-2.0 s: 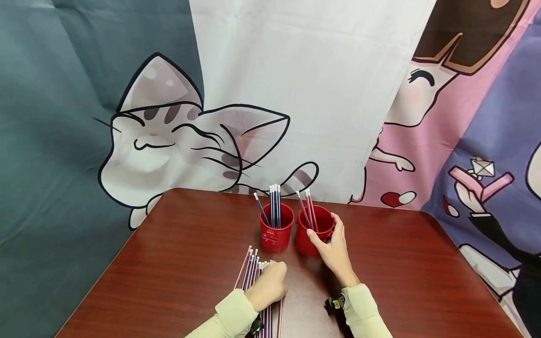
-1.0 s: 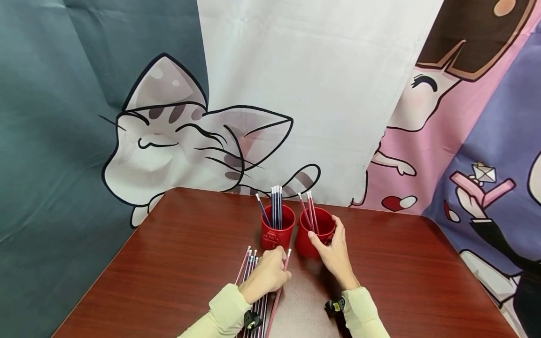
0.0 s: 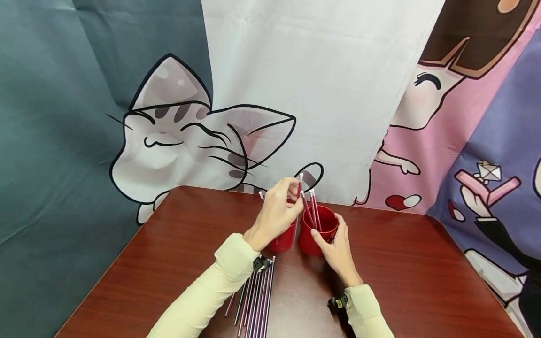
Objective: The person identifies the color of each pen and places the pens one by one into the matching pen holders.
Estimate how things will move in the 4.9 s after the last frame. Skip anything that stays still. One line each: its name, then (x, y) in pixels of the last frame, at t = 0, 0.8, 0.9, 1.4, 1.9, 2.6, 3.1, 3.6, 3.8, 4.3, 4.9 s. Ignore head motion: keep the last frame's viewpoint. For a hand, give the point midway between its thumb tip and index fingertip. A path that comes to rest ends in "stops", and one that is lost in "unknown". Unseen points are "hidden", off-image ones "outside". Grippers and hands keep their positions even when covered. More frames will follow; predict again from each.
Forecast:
red pencil with white tip: (297, 212) (315, 202) (315, 205) (312, 216) (312, 220) (310, 219) (308, 211) (308, 211) (308, 211) (308, 211) hidden
left hand: (299, 192) (318, 184) (317, 188) (314, 202) (315, 212) (303, 221) (278, 219) stops
right hand: (324, 223) (325, 224) (324, 224) (325, 224) (324, 224) (324, 224) (324, 224) (324, 225) (325, 225) (324, 223) (282, 250)

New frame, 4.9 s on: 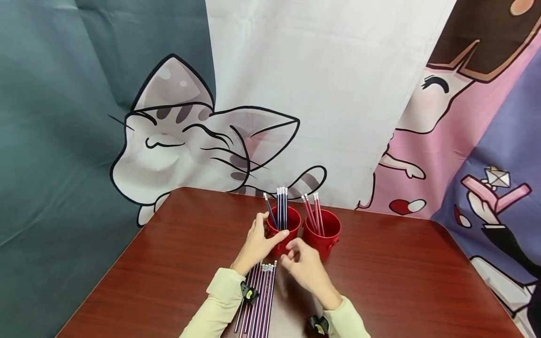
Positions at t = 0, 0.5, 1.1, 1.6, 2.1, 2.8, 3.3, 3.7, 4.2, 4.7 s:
dark blue pencil with white tip: (272, 300) (271, 301) (278, 302) (282, 304) (289, 296) (292, 240) (297, 207) (294, 201) (290, 213) (287, 222)
right hand: (284, 255) (275, 275) (277, 279) (279, 283) (285, 271) (296, 216) (303, 184) (299, 179) (292, 195) (289, 212)

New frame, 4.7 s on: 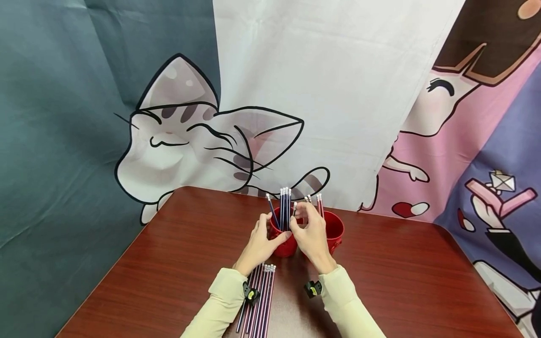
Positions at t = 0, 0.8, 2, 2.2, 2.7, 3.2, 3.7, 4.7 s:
dark blue pencil with white tip: (291, 223) (289, 222) (275, 215) (275, 215) hidden hidden hidden hidden
red pencil with white tip: (270, 303) (270, 303) (270, 303) (270, 303) (270, 303) (270, 306) (273, 305) (276, 289)
left hand: (280, 224) (280, 224) (280, 224) (279, 224) (277, 248) (274, 289) (273, 292) (278, 277)
right hand: (293, 213) (294, 219) (330, 226) stops

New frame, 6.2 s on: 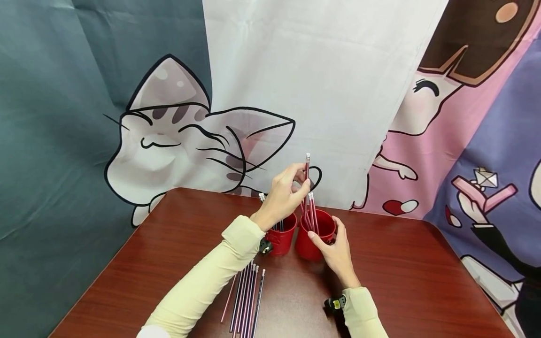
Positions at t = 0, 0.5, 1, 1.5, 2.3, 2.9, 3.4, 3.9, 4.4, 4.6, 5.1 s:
red pencil with white tip: (306, 191) (309, 203) (311, 213) (310, 222) (309, 220) (308, 216) hidden hidden hidden hidden hidden
left hand: (309, 177) (314, 188) (312, 203) (309, 218) (302, 219) (272, 217) (266, 220) stops
right hand: (323, 226) (323, 226) (323, 226) (323, 226) (323, 227) (323, 227) (323, 226) (323, 226) (303, 238) (282, 263) (258, 286)

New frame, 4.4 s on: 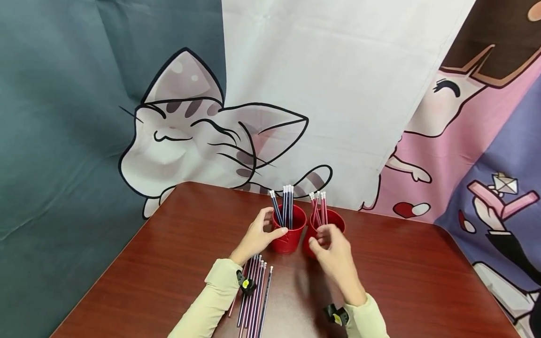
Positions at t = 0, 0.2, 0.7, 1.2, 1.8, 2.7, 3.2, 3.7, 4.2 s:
dark blue pencil with white tip: (266, 301) (266, 301) (265, 301) (274, 304) (286, 296) (307, 200) (297, 205) (291, 217) (288, 223)
right hand: (313, 237) (291, 261) (267, 284) (268, 285) (280, 273) (312, 180) (300, 188) (293, 207) (289, 216)

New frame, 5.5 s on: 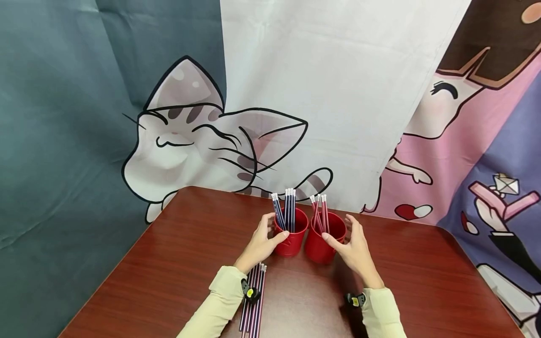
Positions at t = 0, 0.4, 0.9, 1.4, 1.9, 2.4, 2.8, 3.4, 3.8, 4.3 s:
red pencil with white tip: (261, 303) (261, 303) (261, 303) (261, 305) (261, 304) (261, 302) (259, 300) (264, 263) (275, 236) (293, 206)
left hand: (281, 224) (278, 225) (268, 265) (266, 287) (263, 284) (262, 285) (261, 282) (265, 241) (275, 215) (297, 191)

